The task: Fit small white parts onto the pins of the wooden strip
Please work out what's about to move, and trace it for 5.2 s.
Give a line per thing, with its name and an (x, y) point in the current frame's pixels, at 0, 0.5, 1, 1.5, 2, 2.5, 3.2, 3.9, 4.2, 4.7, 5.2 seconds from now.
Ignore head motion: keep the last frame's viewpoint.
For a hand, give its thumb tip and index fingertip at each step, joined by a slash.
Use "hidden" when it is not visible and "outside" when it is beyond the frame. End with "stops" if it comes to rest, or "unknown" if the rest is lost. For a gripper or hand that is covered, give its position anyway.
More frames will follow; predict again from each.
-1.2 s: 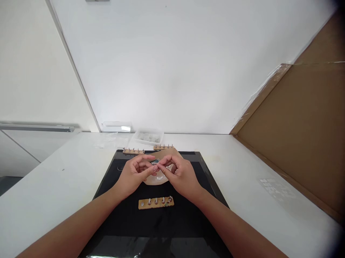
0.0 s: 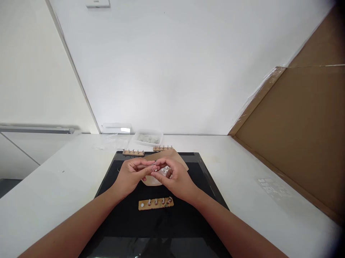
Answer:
right hand: (152, 172)/(154, 166) (158, 165)/(154, 163) (160, 164)/(160, 168) (160, 166)/(161, 171) (160, 167)/(162, 170) (161, 166)/(162, 168) (160, 166)/(161, 168) (166, 165)/(166, 171) (165, 166)/(167, 173) (165, 166)/(167, 173) (160, 168)/(168, 175)

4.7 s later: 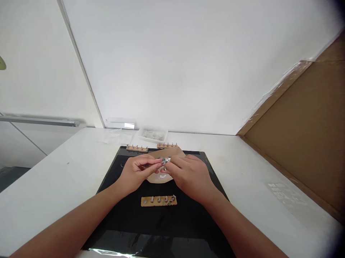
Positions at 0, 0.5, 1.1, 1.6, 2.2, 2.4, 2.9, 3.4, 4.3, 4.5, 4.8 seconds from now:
left hand: (161, 165)/(164, 161) (161, 166)/(165, 162) (160, 167)/(164, 166) (159, 170)/(160, 172) (159, 169)/(162, 171) (159, 170)/(162, 169) (157, 167)/(163, 164) (158, 167)/(163, 165) (158, 169)/(159, 171) stops
right hand: (170, 164)/(172, 171) (165, 165)/(173, 173) (166, 167)/(171, 173) (163, 169)/(169, 175) (162, 170)/(169, 175) (161, 169)/(168, 175) (160, 168)/(169, 173) (160, 170)/(168, 173) (162, 168)/(166, 174) (161, 168)/(165, 174) (159, 169)/(165, 174)

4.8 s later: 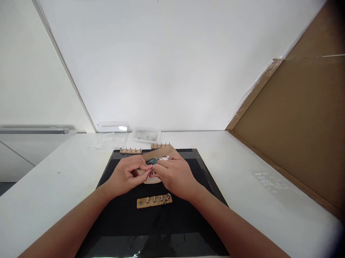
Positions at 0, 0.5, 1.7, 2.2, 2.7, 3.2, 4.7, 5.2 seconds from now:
small white part: (152, 168) (152, 168) (153, 168) (154, 169) (151, 165) (158, 160) (161, 155) (157, 160)
left hand: (149, 170)/(151, 172) (149, 170)/(150, 172) (150, 170)/(153, 169) (151, 172)/(155, 167) (148, 164)/(152, 161) (148, 163)/(152, 159) (134, 190)/(137, 193) (136, 180)/(136, 184)
right hand: (152, 170)/(158, 174) (152, 171)/(160, 174) (152, 169)/(160, 173) (153, 169)/(161, 172) (152, 170)/(158, 171) (162, 159)/(157, 167) (163, 156)/(160, 167) (160, 161)/(158, 170)

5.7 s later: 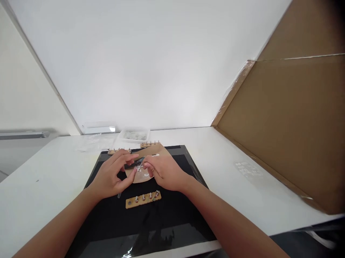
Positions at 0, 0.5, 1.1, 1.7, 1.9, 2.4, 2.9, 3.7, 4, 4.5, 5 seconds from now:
left hand: (133, 169)/(139, 157) (137, 171)/(142, 163) (137, 168)/(141, 165) (134, 163)/(138, 160) (135, 164)/(139, 161) (135, 164)/(138, 162) (136, 165)/(140, 163) stops
right hand: (146, 164)/(149, 172) (142, 167)/(146, 170) (145, 165)/(148, 168) (169, 143)/(172, 155) (170, 143)/(173, 156) (175, 144)/(174, 154) (178, 144)/(177, 152) (176, 146)/(174, 150) (177, 147)/(173, 145) (180, 148)/(175, 143) (185, 147)/(181, 140)

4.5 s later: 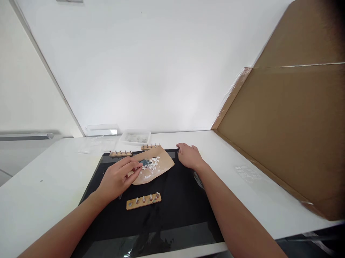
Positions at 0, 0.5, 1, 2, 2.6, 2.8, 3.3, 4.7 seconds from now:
right hand: (181, 151)/(176, 146) (186, 150)/(182, 143) (185, 153)/(180, 144) (171, 146)/(164, 141) (146, 167)/(145, 167) (146, 166)/(145, 167) (144, 163)/(144, 172) (147, 164)/(144, 165)

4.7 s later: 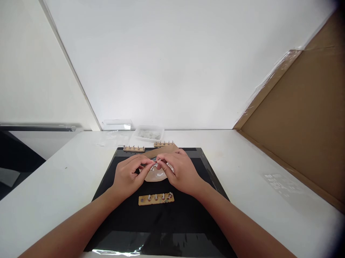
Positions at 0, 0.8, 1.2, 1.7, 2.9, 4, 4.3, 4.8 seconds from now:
small white part: (155, 162) (151, 157) (148, 158) (155, 163) (154, 160) (155, 164) (155, 165) (153, 162)
left hand: (152, 163)/(153, 163) (148, 159)/(152, 158) (145, 159)/(147, 165) (153, 165)/(157, 165) (150, 164)/(157, 161) (155, 167)/(155, 161) (154, 166)/(152, 165) (152, 162)/(148, 165)
right hand: (160, 161)/(157, 162) (171, 150)/(167, 148) (174, 147)/(171, 145) (174, 147)/(171, 145) (173, 148)/(170, 146) (176, 146)/(173, 144) stops

